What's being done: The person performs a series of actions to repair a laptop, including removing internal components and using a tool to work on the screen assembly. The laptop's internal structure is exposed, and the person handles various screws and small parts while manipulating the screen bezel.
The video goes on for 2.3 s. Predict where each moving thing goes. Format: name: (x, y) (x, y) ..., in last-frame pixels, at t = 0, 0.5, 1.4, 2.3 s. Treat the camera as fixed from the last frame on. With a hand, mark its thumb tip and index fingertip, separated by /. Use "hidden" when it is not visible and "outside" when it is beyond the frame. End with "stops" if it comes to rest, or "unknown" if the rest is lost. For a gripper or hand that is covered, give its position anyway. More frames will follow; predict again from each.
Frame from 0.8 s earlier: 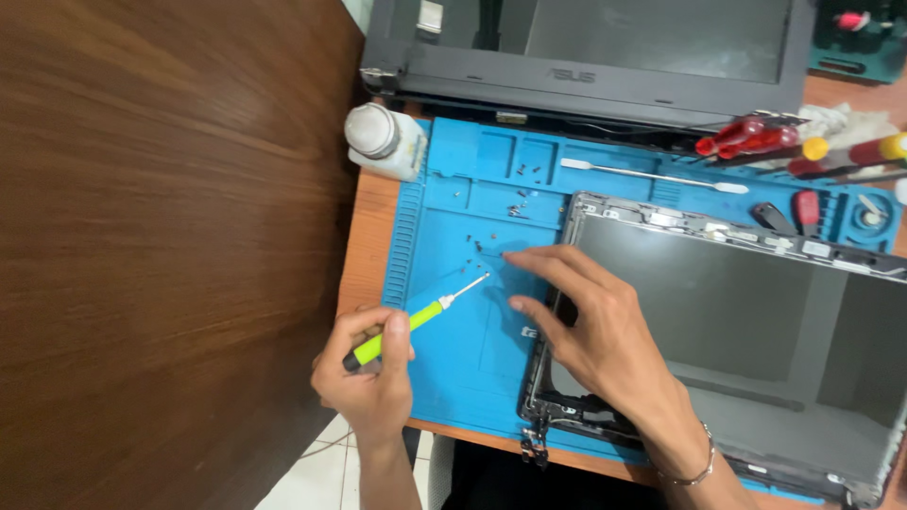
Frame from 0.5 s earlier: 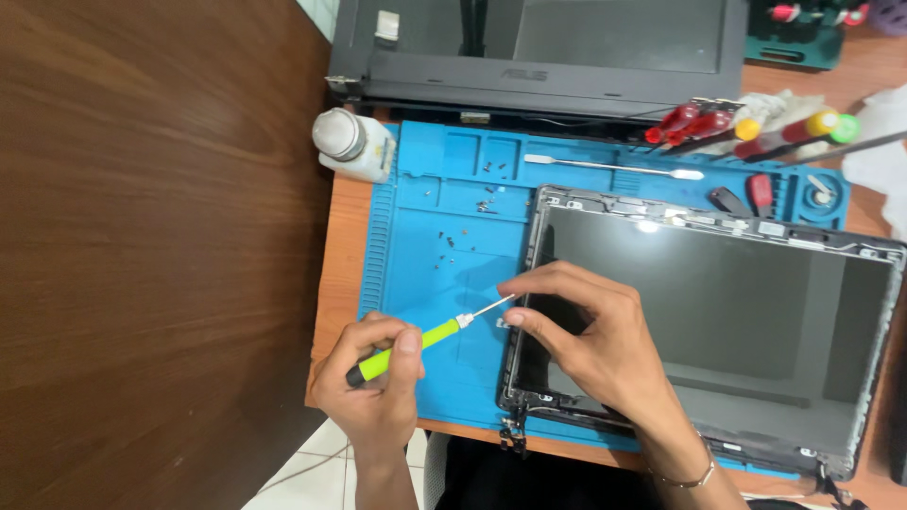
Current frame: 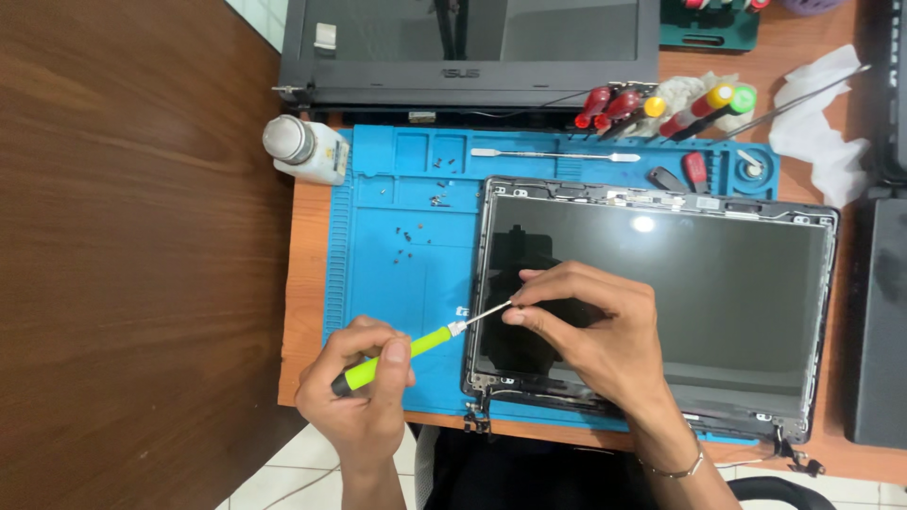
green-handled screwdriver: (422, 344) (466, 363) (721, 428) hidden
tiny screw: (512, 302) (564, 330) (804, 424) hidden
left hand: (399, 338)/(397, 342) (443, 350)/(439, 356) (737, 436)/(733, 425) outside
right hand: (512, 313)/(518, 298) (553, 333)/(565, 321) (830, 409)/(846, 370) (843, 489)/(859, 450)

